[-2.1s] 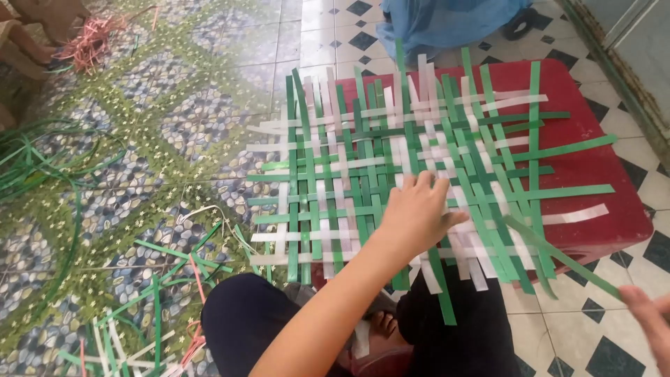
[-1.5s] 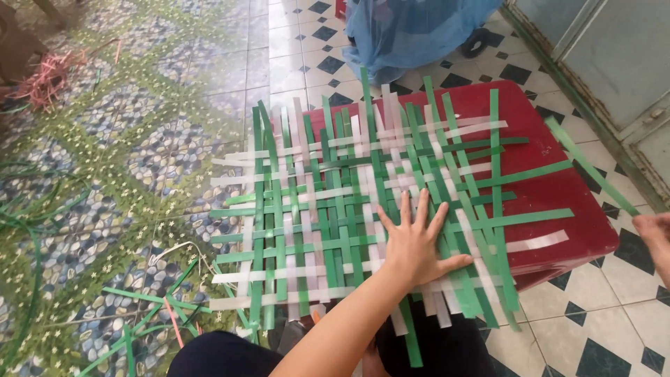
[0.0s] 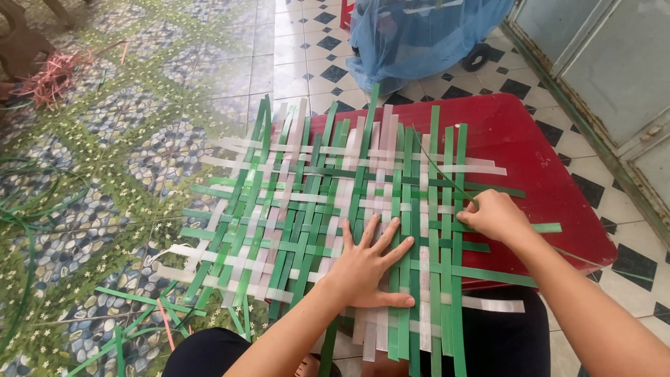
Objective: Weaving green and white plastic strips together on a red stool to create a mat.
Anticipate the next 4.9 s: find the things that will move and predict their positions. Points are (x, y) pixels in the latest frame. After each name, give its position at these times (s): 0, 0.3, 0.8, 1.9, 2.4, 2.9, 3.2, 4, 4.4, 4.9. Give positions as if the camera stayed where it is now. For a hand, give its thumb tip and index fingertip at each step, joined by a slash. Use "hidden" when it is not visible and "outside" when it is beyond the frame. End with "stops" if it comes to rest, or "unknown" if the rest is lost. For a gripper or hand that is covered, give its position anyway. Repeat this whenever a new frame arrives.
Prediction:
green and white woven mat: (345, 223) (341, 224) (330, 230) (329, 231) (330, 231) (331, 229) (333, 229) (333, 231) (330, 230) (331, 222)
long green plastic strip: (518, 230) (509, 225) (541, 197) hidden hidden outside (542, 346) (522, 327) (507, 321) (507, 285)
left hand: (413, 305)/(415, 238) (417, 307)/(412, 240) (429, 296)/(412, 231) (465, 278)/(461, 223) (470, 285)/(468, 226) (463, 273)/(448, 222) (486, 299)/(475, 261) (484, 281)/(472, 277) (465, 234)/(456, 226) (461, 226)/(461, 223)
right hand: (458, 214)/(469, 225) (459, 214)/(461, 217) (511, 176)/(497, 186) unknown

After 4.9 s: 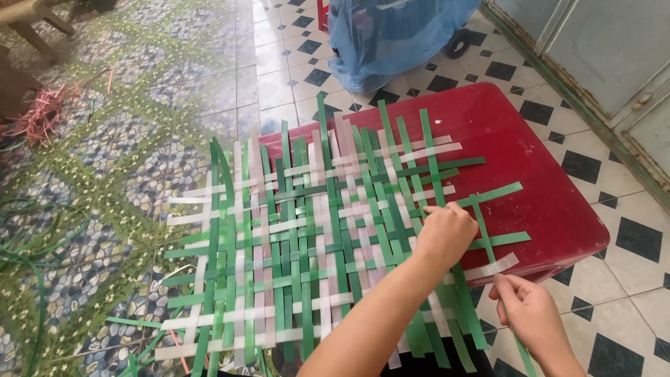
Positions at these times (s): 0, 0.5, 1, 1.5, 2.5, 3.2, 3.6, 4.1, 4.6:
long green plastic strip: (499, 285) (504, 277) (508, 282) (507, 282) (493, 279) (491, 284) (490, 275) (488, 261) (498, 254)
left hand: (450, 226)/(450, 223) (450, 234)/(452, 222) (456, 233)/(451, 210) (463, 231)/(455, 218) (459, 228)/(457, 195) (461, 236)/(444, 196) (462, 237)/(443, 200) stops
right hand: (497, 275)/(491, 305) (500, 267)/(496, 290) (506, 279)/(494, 291) (505, 279)/(495, 298) (502, 289)/(483, 312) (504, 315)/(492, 332) (499, 300)/(490, 320) (500, 287)/(493, 289) (513, 279)/(512, 284)

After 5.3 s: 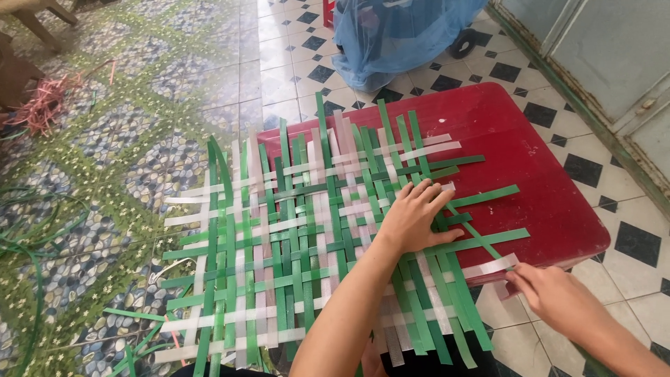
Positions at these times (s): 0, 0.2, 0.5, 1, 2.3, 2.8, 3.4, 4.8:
long green plastic strip: (494, 253) (487, 254) (467, 259) (465, 259) (461, 254) (461, 254) (463, 254) (476, 253)
left hand: (462, 235)/(454, 193) (463, 235)/(444, 200) (462, 234)/(445, 201) (458, 227)/(446, 189) (457, 231)/(440, 193) (457, 226)/(435, 191) (447, 199)/(439, 183) (454, 197)/(447, 183)
right hand: (509, 281)/(510, 282) (502, 284)/(505, 292) (473, 293)/(468, 302) (479, 299)/(477, 321) (443, 189)/(447, 196) (455, 189)/(454, 198) (463, 189)/(463, 192) (466, 188)/(466, 188)

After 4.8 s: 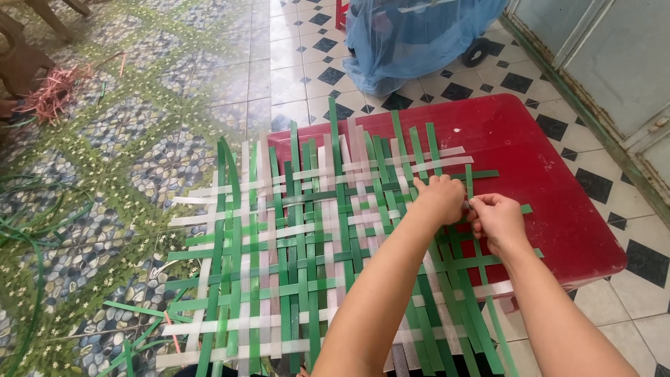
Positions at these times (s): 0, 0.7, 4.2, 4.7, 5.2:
long green plastic strip: (482, 267) (479, 268) (470, 256) (465, 248) (465, 248)
left hand: (462, 208)/(455, 194) (461, 209)/(455, 191) (469, 216)/(453, 185) (469, 216)/(446, 170) (467, 216)/(450, 168)
right hand: (474, 200)/(474, 200) (475, 201)/(475, 202) (495, 344)/(495, 351) (486, 176)/(480, 161) (479, 170)/(481, 159)

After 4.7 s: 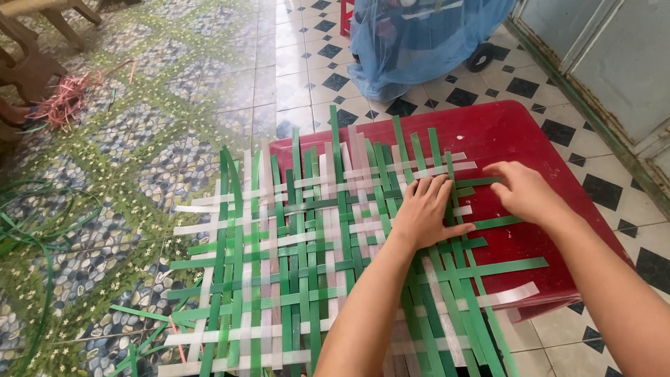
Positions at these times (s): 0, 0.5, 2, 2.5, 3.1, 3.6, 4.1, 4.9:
left hand: (474, 229)/(451, 181) (473, 228)/(455, 178) (472, 228)/(463, 183) (472, 230)/(464, 183) (471, 228)/(462, 184) (471, 228)/(461, 192) (474, 233)/(460, 193) (470, 241)/(463, 200)
right hand: (492, 187)/(486, 171) (485, 181)/(488, 169) (464, 131)/(466, 131) (460, 129)/(457, 124) (470, 135)/(466, 130) (474, 170)/(484, 166) (464, 180)/(465, 173) (453, 170)/(456, 162)

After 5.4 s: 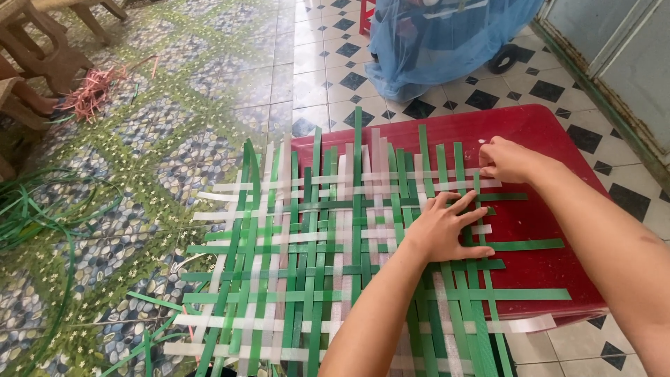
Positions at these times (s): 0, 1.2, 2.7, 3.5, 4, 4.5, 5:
green and white woven mat: (344, 258) (343, 259) (341, 264) (339, 271) (339, 269) (343, 271) (362, 265)
long green plastic strip: (488, 278) (488, 278) (488, 278) (490, 281) (491, 279) (497, 294) (497, 294)
left hand: (492, 254)/(486, 211) (491, 257)/(489, 208) (488, 249)/(488, 208) (495, 251)/(486, 205) (491, 238)/(483, 205) (367, 196)/(333, 159) (381, 220)/(344, 164)
right hand: (479, 175)/(481, 166) (481, 172)/(481, 171) (592, 194)/(593, 188) (508, 340)/(495, 342) (527, 358)/(514, 362) (418, 205)/(426, 182) (394, 211)/(406, 176)

